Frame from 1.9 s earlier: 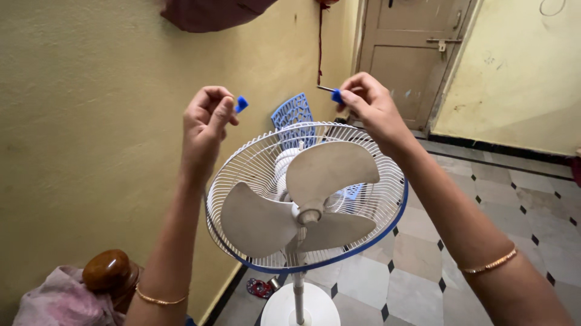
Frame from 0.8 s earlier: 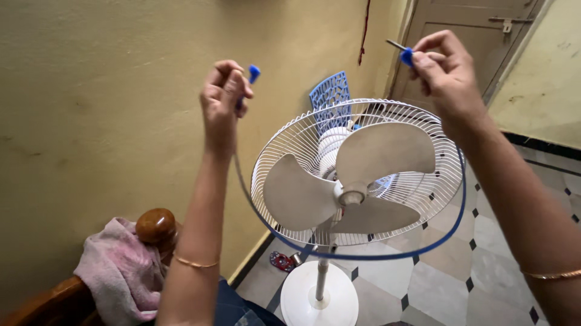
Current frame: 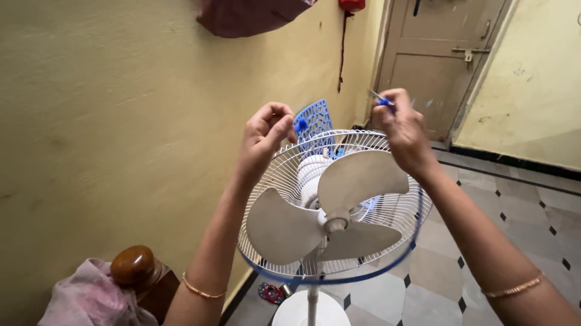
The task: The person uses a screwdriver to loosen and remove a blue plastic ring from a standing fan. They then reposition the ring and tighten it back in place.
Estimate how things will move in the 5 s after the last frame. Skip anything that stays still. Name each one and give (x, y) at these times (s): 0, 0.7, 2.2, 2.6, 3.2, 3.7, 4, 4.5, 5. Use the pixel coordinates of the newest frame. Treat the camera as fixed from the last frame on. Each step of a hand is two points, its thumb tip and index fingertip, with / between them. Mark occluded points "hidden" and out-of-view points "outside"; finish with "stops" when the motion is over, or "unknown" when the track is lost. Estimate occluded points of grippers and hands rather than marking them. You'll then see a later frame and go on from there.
blue plastic fan guard ring with screw clasp: (385, 103) (338, 102) (409, 69) (408, 74) (467, 92) (485, 131) (494, 138) (497, 145) (498, 129)
left hand: (287, 119)/(291, 118) (280, 109)/(292, 128) (237, 205)/(233, 193) (237, 249)/(236, 242) (238, 249)/(236, 241) stops
right hand: (376, 108)/(381, 100) (321, 126)/(320, 118) (378, 90)/(376, 81) (380, 94)/(377, 87) (467, 100)/(458, 110) (473, 132)/(472, 142) (481, 141)/(481, 156) (484, 147)/(484, 164) (483, 132)/(483, 149)

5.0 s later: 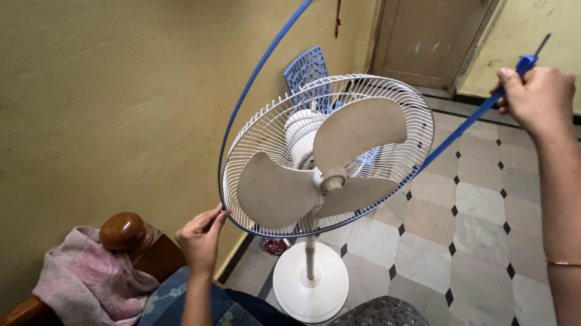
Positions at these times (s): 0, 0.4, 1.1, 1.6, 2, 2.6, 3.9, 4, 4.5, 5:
blue plastic fan guard ring with screw clasp: (526, 64) (498, 62) (450, 64) (413, 55) (410, 64) (403, 59) (319, 72) (317, 67) (316, 65) (309, 63)
left hand: (224, 211)/(220, 202) (221, 186)/(216, 176) (270, 106)/(266, 94) (321, 76)/(320, 64) (355, 69)/(355, 60) (352, 63)/(353, 54) (279, 94)/(277, 82) (282, 90)/(282, 79) (292, 77)/(295, 67) (288, 76)/(289, 67)
right hand: (502, 71)/(500, 93) (480, 71)/(500, 85) (434, 66)/(433, 78) (418, 65)/(411, 66) (419, 63)/(407, 71) (414, 65)/(408, 62) (337, 58)/(328, 54) (336, 60)/(327, 56) (337, 60)/(333, 56) (340, 59)/(333, 58)

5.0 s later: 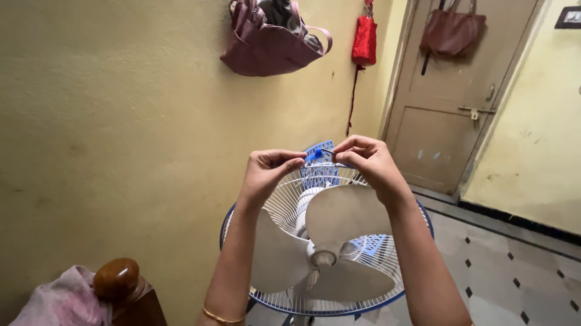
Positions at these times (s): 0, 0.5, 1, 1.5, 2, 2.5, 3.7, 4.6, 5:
blue plastic fan guard ring with screw clasp: (318, 155) (322, 159) (326, 162) (331, 163) (325, 164) (337, 166) (336, 162) (337, 160) (334, 154)
left hand: (301, 162)/(303, 156) (307, 167)/(309, 161) (309, 166)/(310, 161) (309, 166)/(310, 161) (312, 168)/(311, 159) (323, 167)/(320, 161) (321, 165)/(319, 159) (313, 166)/(313, 156) (315, 162)/(317, 154)
right hand: (341, 156)/(336, 154) (343, 158)/(338, 159) (344, 159)/(339, 157) (349, 169)/(347, 159) (338, 161)/(336, 158) (349, 158)/(342, 158) (347, 169)/(345, 162) (352, 170)/(346, 154) (343, 163)/(338, 146)

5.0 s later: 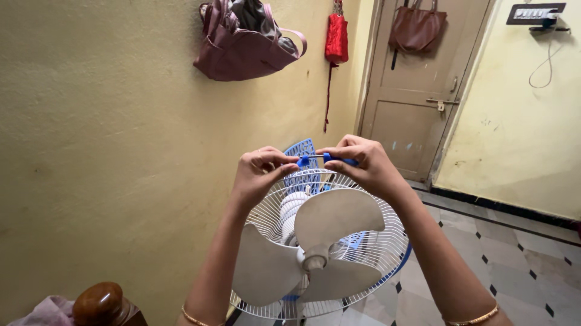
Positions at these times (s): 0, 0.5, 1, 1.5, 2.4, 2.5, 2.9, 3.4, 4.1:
blue plastic fan guard ring with screw clasp: (315, 159) (310, 160) (305, 159) (311, 166) (306, 167) (303, 167) (296, 162) stops
left hand: (296, 168)/(297, 160) (297, 167)/(296, 163) (290, 165)/(291, 160) (299, 172)/(296, 164) (293, 170)/(291, 167) (292, 170)/(289, 166) (286, 165)/(285, 163) (292, 166)/(289, 164) (276, 159)/(281, 151)
right hand: (325, 169)/(318, 151) (315, 164)/(306, 155) (313, 154)/(302, 155) (324, 158)/(325, 159) (313, 163)/(306, 162) (313, 164)/(303, 162) (303, 160)/(296, 158) (304, 163)/(301, 157) (303, 161)/(302, 152)

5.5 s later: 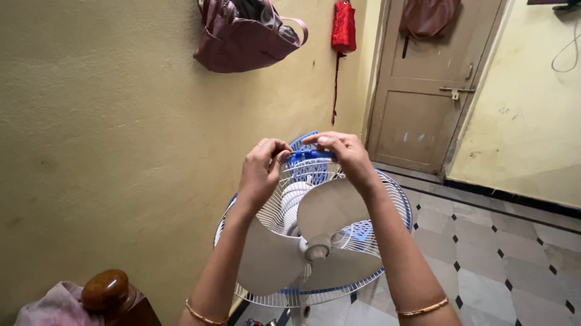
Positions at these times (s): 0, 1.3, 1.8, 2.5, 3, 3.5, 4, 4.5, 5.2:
blue plastic fan guard ring with screw clasp: (306, 155) (306, 143) (307, 146) (319, 160) (316, 167) (312, 174) (316, 189) (320, 204) (308, 212)
left hand: (286, 152)/(286, 150) (296, 140)/(295, 141) (296, 144)/(292, 139) (301, 160)/(297, 157) (300, 161)/(295, 159) (298, 168)/(294, 163) (303, 187)/(305, 181) (307, 201)/(309, 194) (279, 216)/(286, 203)
right hand: (315, 142)/(304, 141) (305, 148)/(309, 145) (312, 150)/(307, 139) (325, 168)/(331, 152) (381, 215)/(382, 215) (322, 177)/(315, 166) (328, 193)/(318, 182) (313, 210)/(315, 202) (326, 217)/(328, 208)

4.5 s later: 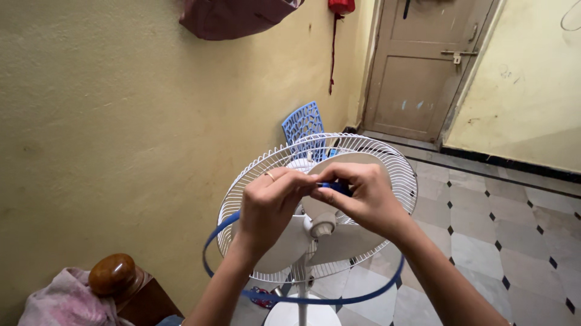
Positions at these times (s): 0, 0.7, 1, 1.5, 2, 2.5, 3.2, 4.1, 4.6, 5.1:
blue plastic fan guard ring with screw clasp: (325, 186) (311, 195) (317, 204) (330, 228) (333, 247) (325, 250) (330, 222) (329, 204) (330, 212) (325, 215)
left hand: (311, 183)/(313, 176) (281, 201)/(288, 187) (290, 208)/(298, 195) (311, 231)/(323, 219) (312, 246)/(326, 228) (304, 250)/(317, 237) (270, 231)/(270, 223) (305, 213)/(312, 203) (299, 221)/(306, 210) (301, 228)/(308, 215)
right hand: (317, 192)/(319, 183) (331, 199)/(332, 189) (335, 205)/(335, 198) (340, 230)/(335, 221) (337, 247)/(335, 239) (330, 255)/(334, 246) (340, 230)/(341, 220) (340, 202)/(335, 203) (346, 225)/(339, 208) (333, 218)/(334, 205)

